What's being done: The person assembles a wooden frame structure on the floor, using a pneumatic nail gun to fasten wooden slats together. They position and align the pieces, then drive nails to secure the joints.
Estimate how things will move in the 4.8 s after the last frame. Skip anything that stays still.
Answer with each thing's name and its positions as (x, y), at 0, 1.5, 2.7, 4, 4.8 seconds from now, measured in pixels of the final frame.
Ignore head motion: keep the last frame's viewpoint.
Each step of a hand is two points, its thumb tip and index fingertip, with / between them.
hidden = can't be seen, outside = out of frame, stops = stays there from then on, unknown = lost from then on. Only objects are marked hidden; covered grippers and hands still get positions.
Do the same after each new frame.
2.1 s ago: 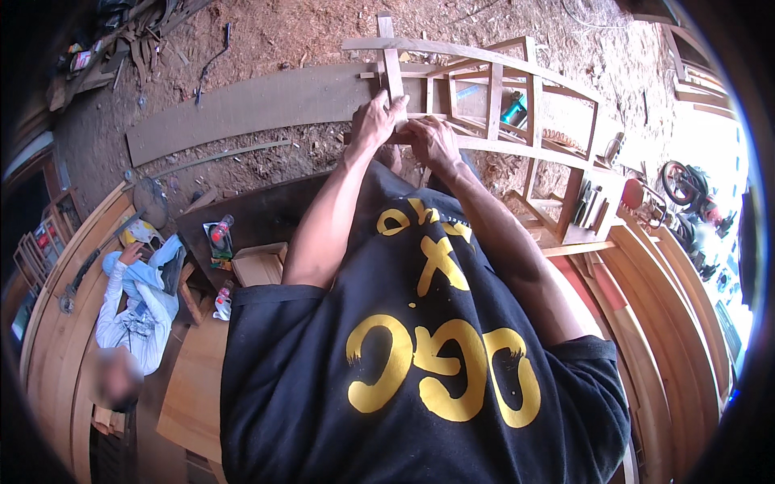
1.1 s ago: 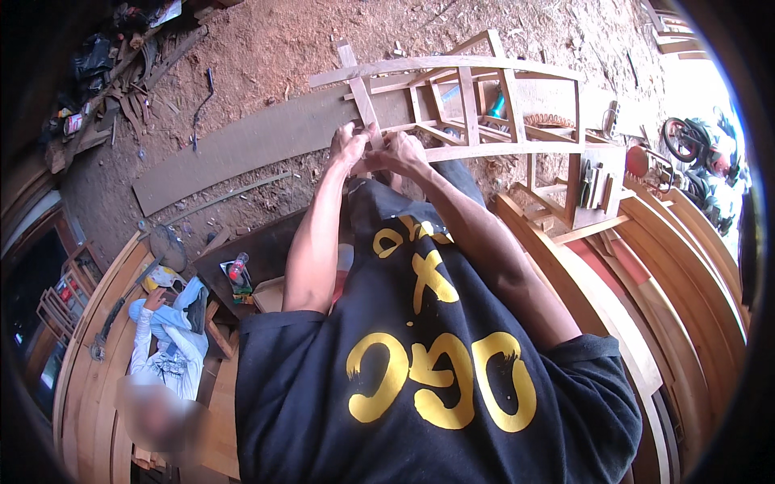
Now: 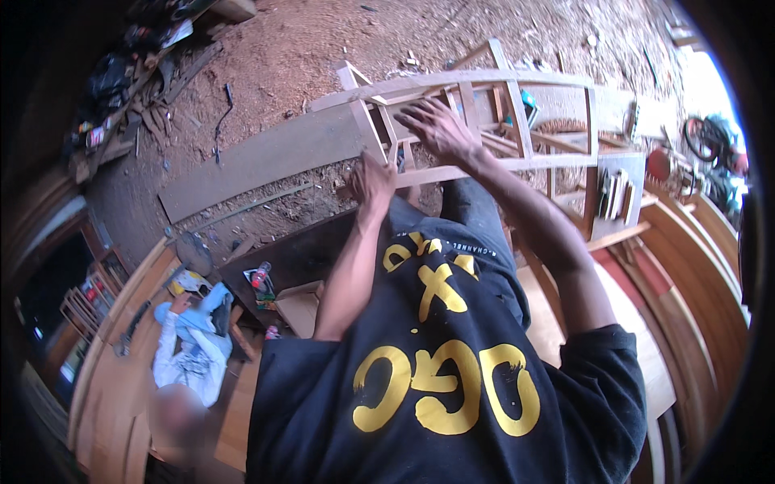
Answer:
wooden frame: (470, 119) (461, 135) (464, 115) stops
short wooden slat: (362, 119) (353, 131) (360, 127) (369, 88) (364, 87)
left hand: (388, 160)/(368, 155) (377, 174)/(363, 178) (341, 187)/(337, 179) (385, 111)/(399, 114) (390, 119)/(393, 120)
right hand: (410, 132)/(395, 116) (350, 118)/(348, 118) (499, 210)/(492, 202) (373, 86)/(394, 81) (367, 98)/(366, 98)

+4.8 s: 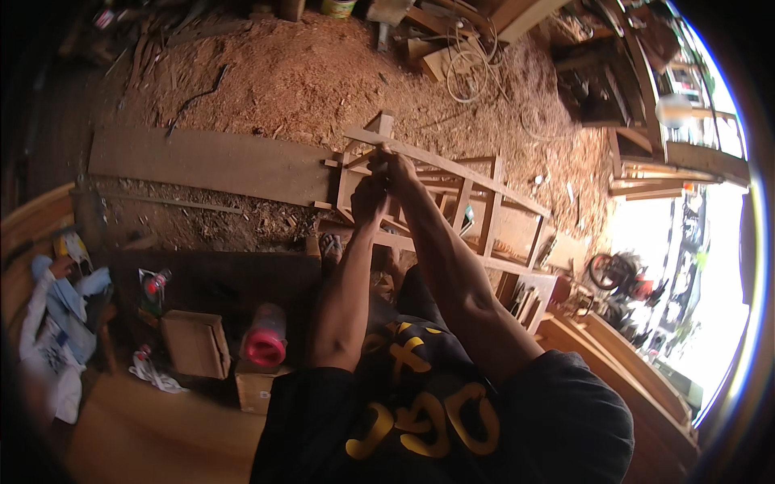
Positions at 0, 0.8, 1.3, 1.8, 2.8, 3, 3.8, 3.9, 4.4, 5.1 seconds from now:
wooden frame: (460, 208) (453, 215) (411, 214) (417, 216) (486, 211) (463, 208) (469, 209) (467, 210) (456, 214) (456, 215)
short wooden slat: (381, 143) (346, 153) hidden hidden (381, 170) stops
teal pneumatic nail gun: (465, 218) (465, 218) (470, 220) (476, 224) (480, 230) (427, 183) (427, 182) (431, 195) (415, 231) (409, 245)
left hand: (380, 183)/(379, 184) (344, 188)/(334, 188) (323, 153)/(295, 134) (326, 162)/(297, 148) (373, 208)/(352, 202) (365, 205)/(354, 201) (368, 200)/(356, 198) (373, 205)/(358, 202) (343, 231)/(339, 219) (343, 230)/(337, 223)
right hand: (376, 154)/(372, 153) (503, 299)/(496, 294) (444, 218)/(446, 222) (454, 232)/(459, 236) (469, 245)/(471, 240) (418, 196)/(426, 195) (423, 199)/(430, 201) (425, 211)/(432, 210) (413, 243)/(417, 234) (409, 265)/(414, 252)

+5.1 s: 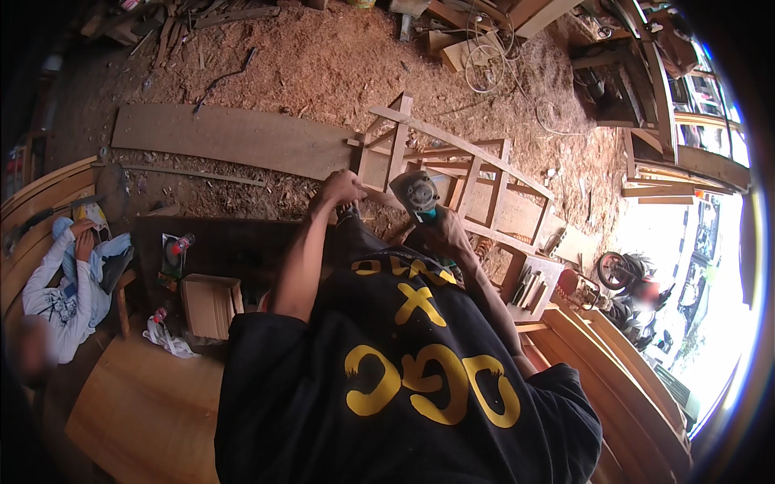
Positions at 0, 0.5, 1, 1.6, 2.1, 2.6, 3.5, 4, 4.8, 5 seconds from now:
wooden frame: (466, 190) (466, 185) (464, 179) (445, 196) (444, 193) (443, 193) (446, 190) (435, 210) stops
teal pneumatic nail gun: (421, 206) (440, 250) (419, 258) (372, 241) (370, 231) (373, 229) (413, 243) (433, 202) stops
left hand: (363, 197)/(357, 191) (365, 198)/(363, 182) (362, 182)/(365, 178) (359, 175)/(358, 173) (361, 172)/(360, 172) (357, 170)/(360, 171) (358, 167)/(361, 162) stops
right hand: (421, 227)/(426, 216) (440, 273)/(440, 263) (412, 279)/(421, 255) (368, 249)/(378, 235) (368, 238)/(379, 224) (371, 236)/(381, 224) (398, 255)/(412, 239) (428, 216)/(436, 216) (428, 211)/(435, 207) (430, 208)/(437, 209)

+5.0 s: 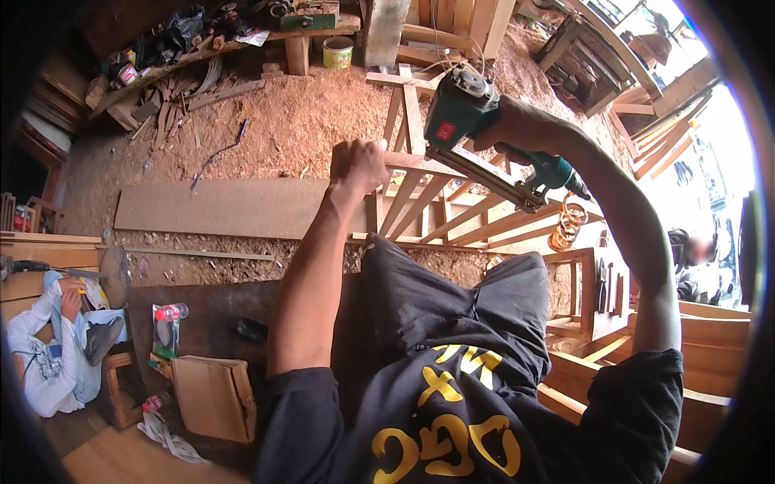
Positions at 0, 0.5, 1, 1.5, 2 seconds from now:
wooden frame: (482, 194) (479, 195) (500, 160) (496, 170) (500, 170)
teal pneumatic nail gun: (478, 127) (465, 132) (481, 206) (452, 260) (468, 259)
left hand: (372, 160)/(372, 160) (374, 159)/(372, 157) (372, 159)/(375, 152) (369, 156)/(373, 151) (352, 171)/(358, 135)
right hand: (478, 144)/(488, 147) (469, 151)/(478, 150) (469, 232)/(474, 216) (446, 282)/(453, 261) (464, 284)/(470, 270)

